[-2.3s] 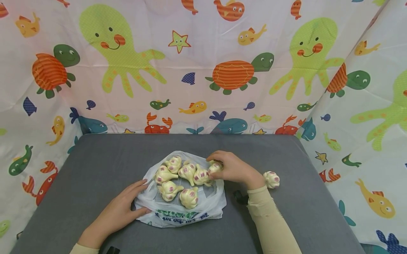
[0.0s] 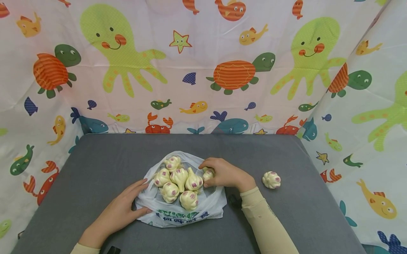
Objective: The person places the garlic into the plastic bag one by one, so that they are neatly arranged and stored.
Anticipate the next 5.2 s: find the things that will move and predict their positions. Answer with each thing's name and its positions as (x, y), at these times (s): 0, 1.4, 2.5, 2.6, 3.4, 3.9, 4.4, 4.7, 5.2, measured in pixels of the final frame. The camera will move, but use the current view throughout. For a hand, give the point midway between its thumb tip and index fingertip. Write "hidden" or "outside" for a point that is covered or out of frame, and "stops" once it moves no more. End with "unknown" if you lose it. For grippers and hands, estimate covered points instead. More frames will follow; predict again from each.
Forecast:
right hand: (203, 176) (209, 169) (229, 165) (231, 166) (244, 168) (253, 170) (261, 172) (265, 173) (267, 176)

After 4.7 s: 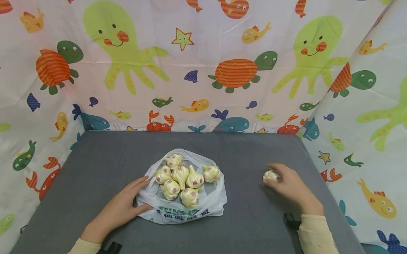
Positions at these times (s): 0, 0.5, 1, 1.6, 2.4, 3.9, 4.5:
white garlic bulb with purple marks: (272, 177) (273, 179) (274, 180) (274, 180) (267, 176) (252, 169) (244, 166)
right hand: (266, 172) (268, 175) (268, 176) (268, 176) (262, 173) (248, 168) (241, 165)

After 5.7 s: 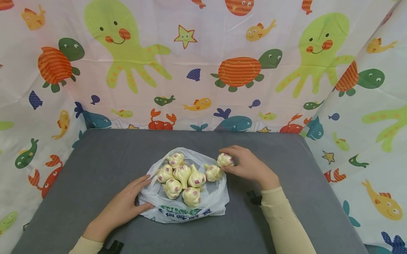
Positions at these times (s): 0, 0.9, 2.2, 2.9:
white garlic bulb with purple marks: (225, 161) (212, 158) (202, 164) (201, 166)
right hand: (222, 161) (209, 157) (198, 163) (196, 163)

